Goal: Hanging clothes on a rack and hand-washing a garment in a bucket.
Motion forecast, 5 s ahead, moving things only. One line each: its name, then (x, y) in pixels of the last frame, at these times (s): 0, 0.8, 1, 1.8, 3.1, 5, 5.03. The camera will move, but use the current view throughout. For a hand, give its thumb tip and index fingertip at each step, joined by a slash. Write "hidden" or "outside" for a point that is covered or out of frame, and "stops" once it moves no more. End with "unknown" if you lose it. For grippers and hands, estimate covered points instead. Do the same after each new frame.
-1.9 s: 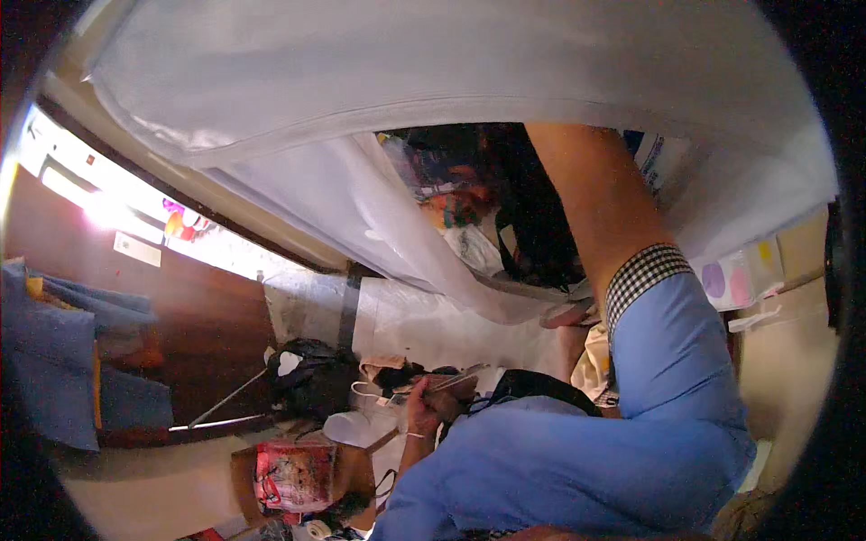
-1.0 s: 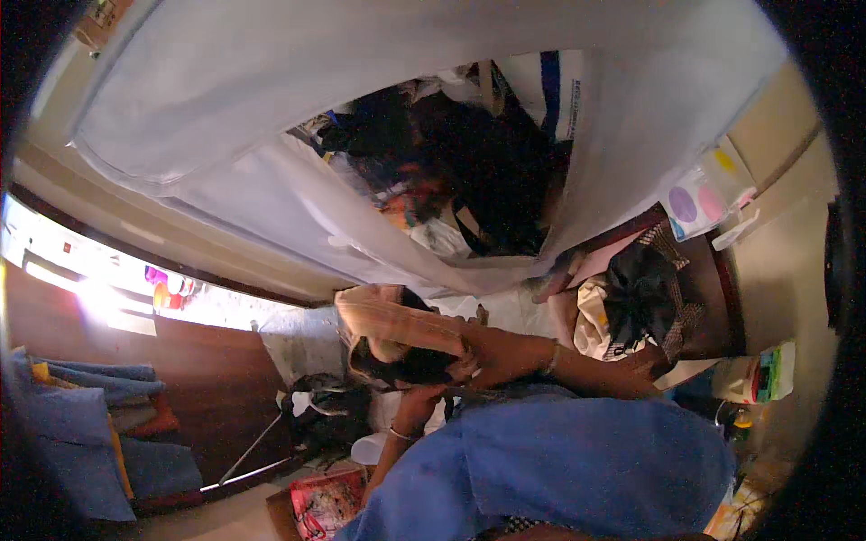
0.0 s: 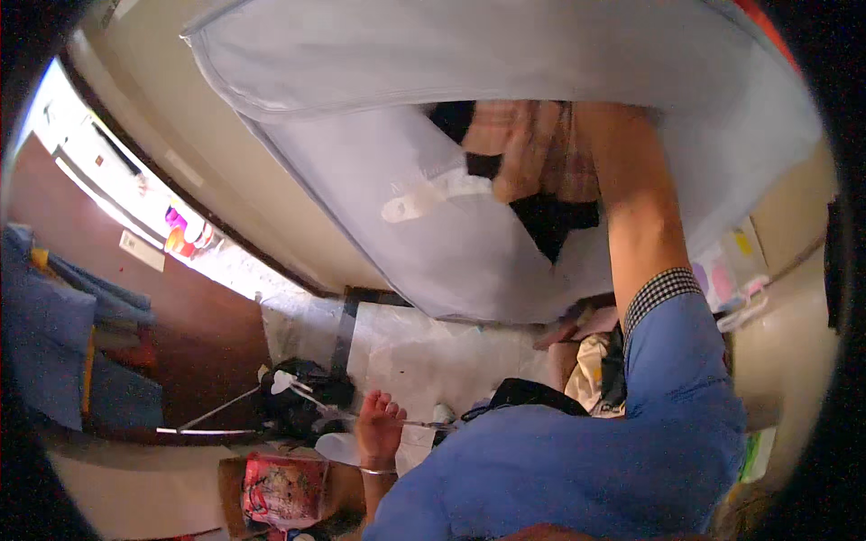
tan plaid and black garment: (528, 162) (546, 154) (546, 154) (546, 154) (546, 154) hidden hidden
metal clip hanger: (355, 415) (363, 392) (358, 356) (339, 387) (345, 368) stops
gray zippered wardrobe flap: (426, 210) (426, 210) (423, 222) (490, 218) (472, 204) (424, 217) (417, 215)
left hand: (379, 409)/(377, 394) (353, 370)/(355, 375) (366, 362)/(366, 356) (352, 400)/(338, 390) (354, 387)/(349, 377) stops
right hand: (534, 54)/(531, 44) (557, 307)/(555, 306) (573, 279)/(572, 280) (597, 252)/(602, 256) (579, 249)/(580, 254) (421, 96)/(429, 75) (429, 100)/(440, 80)

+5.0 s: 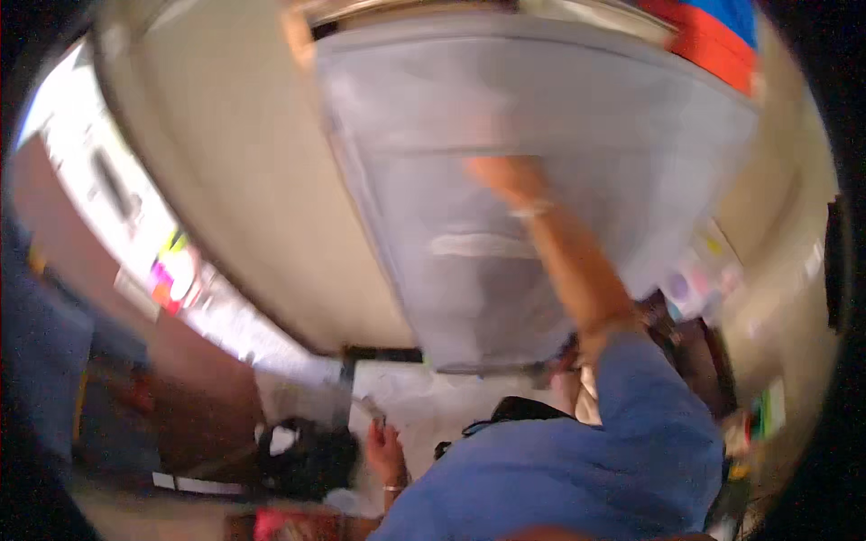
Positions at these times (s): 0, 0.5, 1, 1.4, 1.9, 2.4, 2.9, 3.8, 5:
metal clip hanger: (372, 410) (319, 399) (307, 393) (275, 384) (243, 356) (231, 325) (230, 322) (215, 267) (143, 255)
gray zippered wardrobe flap: (476, 241) (509, 243) (509, 243) hidden hidden hidden hidden hidden hidden
left hand: (389, 429)/(381, 420) (339, 414)/(324, 409) (316, 405)/(310, 401) (286, 395)/(277, 394) (243, 364)/(241, 362) (229, 332)/(230, 334) (227, 327)/(226, 332) (213, 270)/(213, 275) (151, 265)/(154, 266)
right hand: (471, 153)/(478, 137) (590, 207)/(594, 209) (290, 418)/(292, 447) (187, 320)/(179, 342) (159, 338)/(156, 349) (132, 299)/(130, 303) (130, 283)/(127, 286) (152, 198)/(152, 203) (136, 241)/(137, 243)

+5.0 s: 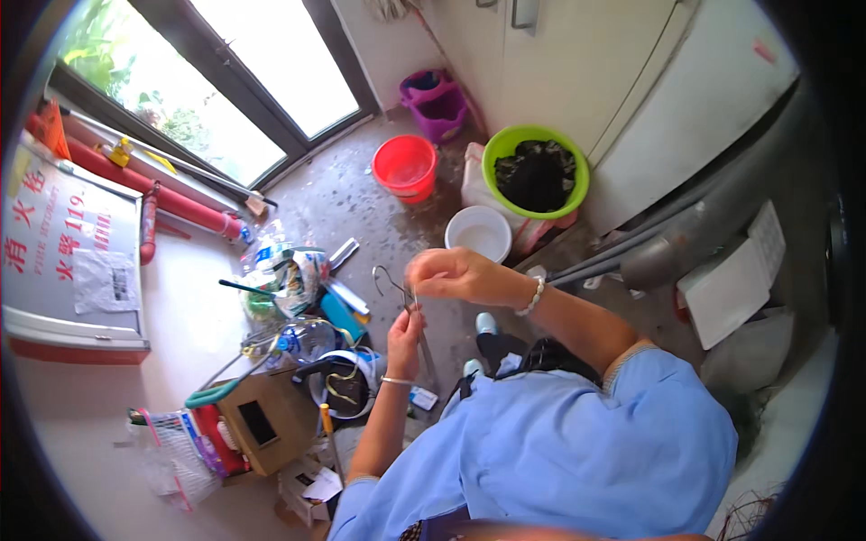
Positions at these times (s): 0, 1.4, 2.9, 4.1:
metal clip hanger: (410, 300) (547, 194) hidden hidden
lime green basin: (536, 172) (536, 172) (514, 195) (487, 223)
black and white patterned garment: (534, 174) (536, 180) (401, 144) (396, 162)
plain black garment: hidden hidden (512, 205) (481, 228)
left hand: (415, 312)/(422, 312) (517, 177)/(515, 168) (392, 153)/(388, 165) (374, 201)/(374, 202)
right hand: (423, 294)/(418, 293) (534, 215)/(534, 220) (522, 198)/(543, 214) (483, 224)/(481, 235)

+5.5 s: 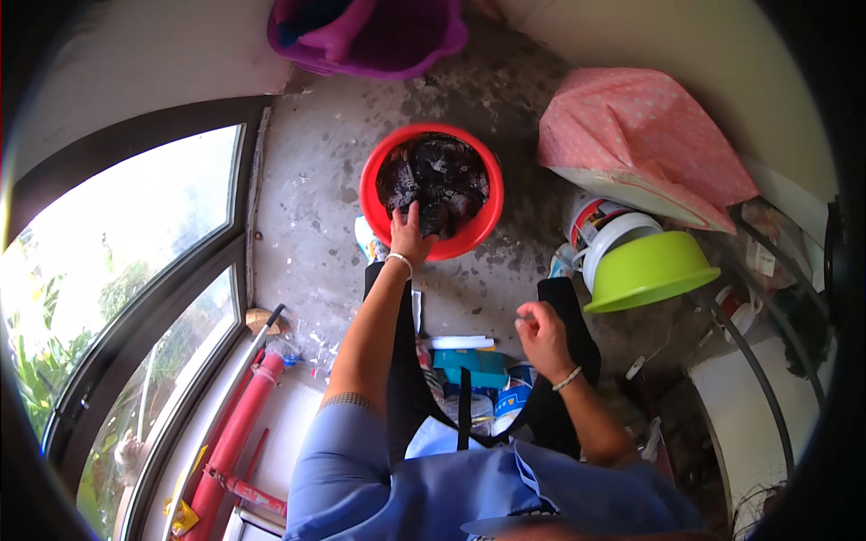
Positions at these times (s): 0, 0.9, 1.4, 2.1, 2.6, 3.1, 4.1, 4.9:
black and white patterned garment: (433, 184) (426, 262) (417, 205) (421, 242) (497, 335) (391, 215) (438, 271) (353, 531)
left hand: (433, 236)/(415, 207) (386, 302)/(408, 287) (402, 223)/(405, 216) (466, 281)/(473, 271) (421, 233)/(461, 236) (409, 234)/(407, 206) (427, 257)/(425, 238) (352, 414)/(358, 364)
right hand: (522, 323)/(525, 312) (469, 202)/(448, 200) (425, 258)/(435, 237) (485, 242)/(463, 237) (535, 299)/(488, 310) (454, 205)/(467, 191) (529, 237)/(529, 208) (505, 395)/(521, 367)

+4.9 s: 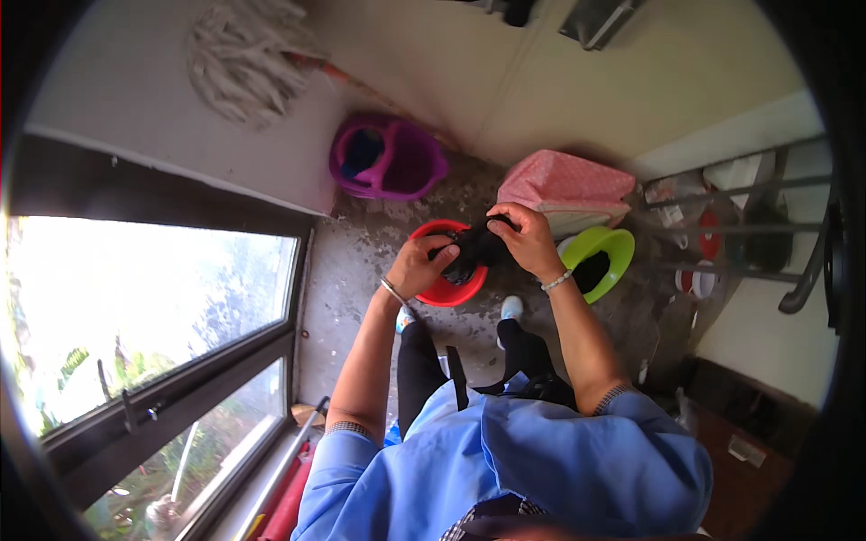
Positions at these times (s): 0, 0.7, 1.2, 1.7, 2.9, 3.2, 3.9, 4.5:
black and white patterned garment: (470, 249) (499, 276) (470, 271) (459, 270) (446, 278) (451, 285) (441, 273) (443, 279)
left hand: (455, 255)/(452, 249) (474, 266)/(465, 254) (453, 277)/(452, 266) (364, 270)/(367, 259) (365, 270)/(371, 266) (400, 285)/(405, 278) (438, 279)/(437, 281) (422, 281)/(424, 283)
right hand: (492, 224)/(492, 216) (484, 264)/(477, 250) (488, 263)/(495, 258) (520, 266)/(513, 238) (504, 284)/(509, 276) (501, 278)/(498, 284) (447, 278)/(455, 264) (465, 271)/(466, 270)

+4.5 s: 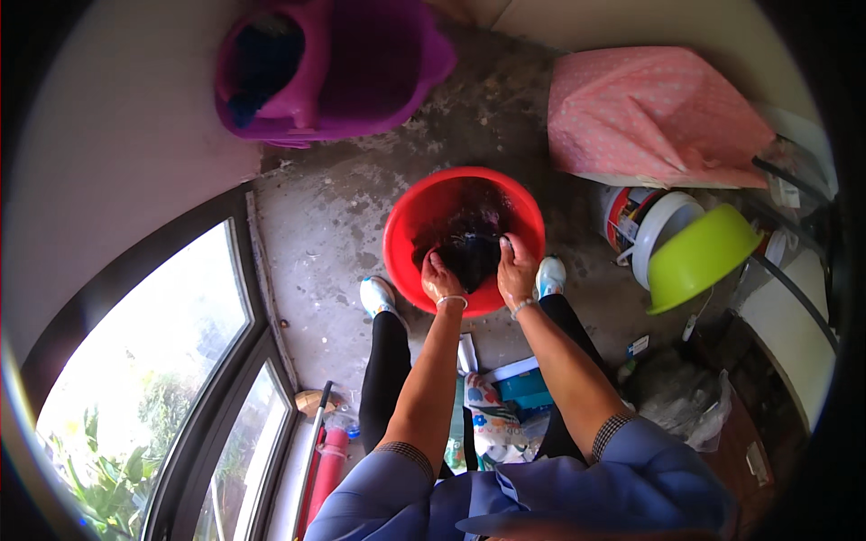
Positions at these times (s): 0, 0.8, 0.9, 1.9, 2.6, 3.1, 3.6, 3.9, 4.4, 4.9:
black and white patterned garment: (467, 250) hidden hidden (694, 484) (492, 466) (478, 395) (480, 330) (506, 414) (462, 317) (506, 477)

